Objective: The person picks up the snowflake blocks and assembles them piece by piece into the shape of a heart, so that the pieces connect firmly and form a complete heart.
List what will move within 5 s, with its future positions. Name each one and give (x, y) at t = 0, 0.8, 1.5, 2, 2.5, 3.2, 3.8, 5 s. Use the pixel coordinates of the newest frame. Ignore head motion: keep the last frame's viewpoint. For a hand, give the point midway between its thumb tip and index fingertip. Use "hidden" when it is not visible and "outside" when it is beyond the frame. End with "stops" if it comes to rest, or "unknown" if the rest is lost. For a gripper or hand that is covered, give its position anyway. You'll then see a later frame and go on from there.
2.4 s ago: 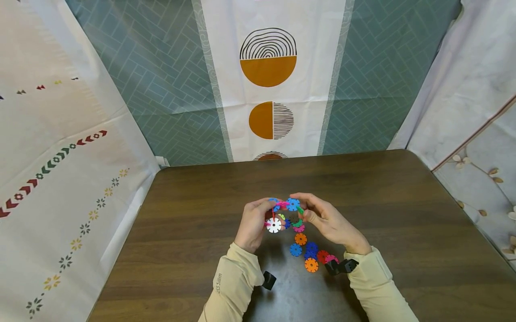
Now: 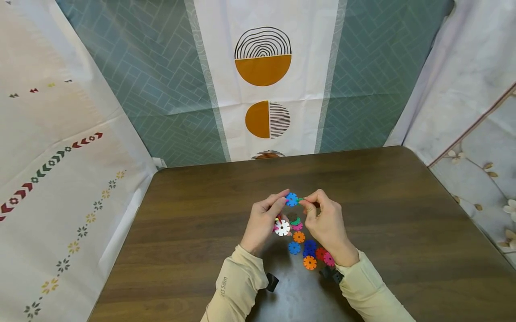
multicolored snowflake block assembly: (284, 214) (283, 216) (277, 215) (274, 215) (273, 216) (271, 211) (273, 212) (273, 217)
orange snowflake block: (299, 237) (299, 237) (299, 237) (298, 236) (299, 234) (298, 196) (297, 195) (297, 200)
left hand: (286, 195) (286, 199) (280, 199) (277, 198) (275, 197) (273, 195) (276, 196) (280, 199)
right hand: (302, 204) (296, 202) (301, 240) (296, 238) (298, 235) (297, 197) stops

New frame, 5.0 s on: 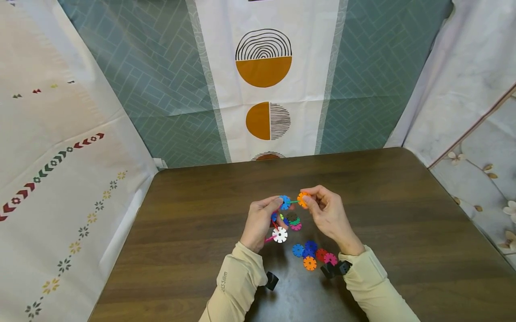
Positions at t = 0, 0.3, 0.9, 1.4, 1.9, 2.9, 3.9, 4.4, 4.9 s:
multicolored snowflake block assembly: (279, 217) (278, 217) (280, 216) (281, 216) (281, 224) (272, 223) (276, 228) stops
orange snowflake block: (304, 200) (303, 200) (304, 199) (303, 198) (297, 202) (286, 199) (293, 207) stops
pink snowflake block: (330, 259) (330, 259) (330, 259) (330, 259) (330, 259) (331, 261) (307, 205) stops
right hand: (300, 197) (298, 196) (300, 195) (298, 195) (295, 195) (320, 254) (306, 206) (304, 203) (302, 204)

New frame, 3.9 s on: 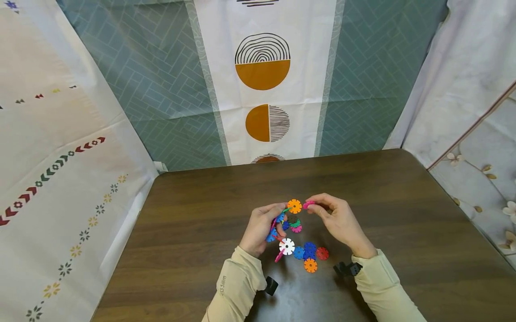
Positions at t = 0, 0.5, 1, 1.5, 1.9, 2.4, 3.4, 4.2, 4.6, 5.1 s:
pink snowflake block: (308, 205) (307, 200) (307, 201) (306, 204) (302, 201) (298, 200) (295, 198) (294, 198) (297, 201) (299, 202)
red snowflake block: (322, 253) (322, 253) (322, 253) (322, 253) (322, 253) (322, 253) (321, 250) (311, 216) (311, 200) (310, 199)
right hand: (307, 206) (304, 202) (303, 203) (302, 206) (299, 203) (304, 228) (318, 248) (307, 217) (308, 197) (306, 195)

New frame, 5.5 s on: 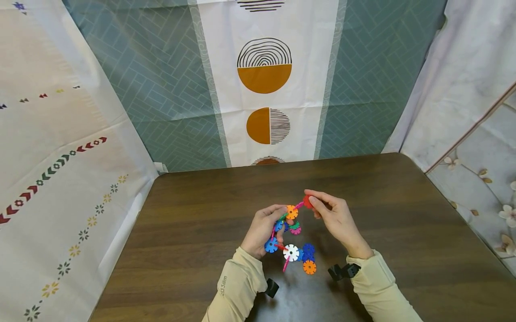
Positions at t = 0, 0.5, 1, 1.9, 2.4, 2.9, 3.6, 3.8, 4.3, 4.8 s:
multicolored snowflake block assembly: (278, 233) (279, 234) (280, 234) (279, 232) (271, 224) (268, 222) (263, 212) (264, 211) (270, 213) (265, 213)
orange snowflake block: (291, 212) (292, 213) (293, 213) (288, 211) (274, 203) (267, 199) (253, 194) (252, 192) (259, 200) (250, 201)
pink snowflake block: (299, 206) (300, 206) (301, 208) (294, 204) (278, 194) (270, 191) (253, 184) (250, 183) (255, 191) (244, 192)
red snowflake block: (310, 201) (308, 203) (309, 203) (299, 198) (282, 187) (274, 184) (251, 175) (248, 175) (252, 182) (240, 185)
orange snowflake block: (310, 267) (310, 267) (310, 267) (310, 267) (310, 269) (310, 255) (306, 241) (303, 235) (309, 216) (308, 204)
left hand: (286, 208) (287, 209) (289, 210) (285, 207) (270, 196) (267, 195) (261, 189) (261, 187) (277, 197) (274, 198)
right hand: (306, 196) (304, 198) (303, 199) (302, 197) (301, 258) (306, 254) (300, 237) (294, 224) (300, 210) (303, 202)

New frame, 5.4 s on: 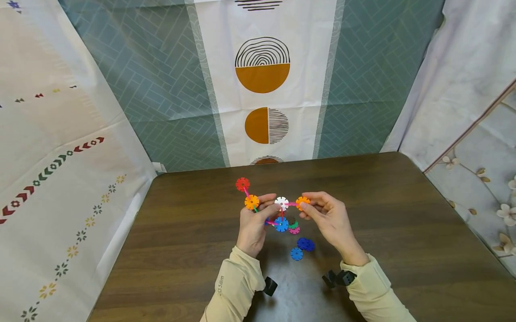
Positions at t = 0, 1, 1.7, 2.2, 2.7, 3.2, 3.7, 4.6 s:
orange snowflake block: (303, 203) (296, 204) (291, 198) (290, 199) (292, 201) (298, 206) (303, 211) (300, 214)
dark blue snowflake block: (302, 243) (302, 243) (302, 243) (300, 241) (299, 224) (303, 197) (303, 200) (301, 201)
right hand: (300, 202) (298, 204) (298, 245) (302, 241) (302, 225) (307, 195) (303, 195) (297, 209)

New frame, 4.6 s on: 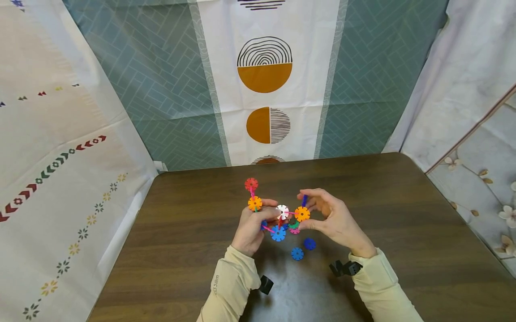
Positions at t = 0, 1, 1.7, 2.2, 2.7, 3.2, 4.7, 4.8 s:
multicolored snowflake block assembly: (269, 220) (269, 220) (271, 220) (272, 210) (263, 193) (259, 189) (254, 199) (253, 199)
orange snowflake block: (255, 204) (256, 204) (257, 202) (253, 196) (248, 174) (263, 164) (273, 183) (271, 182)
pink snowflake block: (252, 193) (253, 193) (255, 193) (249, 189) (247, 165) (269, 156) (281, 182) (280, 181)
red snowflake block: (251, 184) (252, 184) (254, 183) (246, 182) (245, 155) (275, 150) (289, 182) (287, 181)
orange snowflake block: (302, 214) (302, 214) (303, 214) (307, 208) (293, 204) (274, 216) (258, 228) (258, 228)
dark blue snowflake block: (305, 201) (305, 202) (304, 204) (312, 201) (302, 203) hidden (269, 230) (269, 230)
left hand: (277, 207) (277, 207) (278, 207) (267, 195) (273, 191) (267, 189) (259, 193) (258, 193)
right hand: (298, 209) (298, 210) (298, 212) (304, 208) (292, 209) (280, 222) (302, 244) (303, 243)

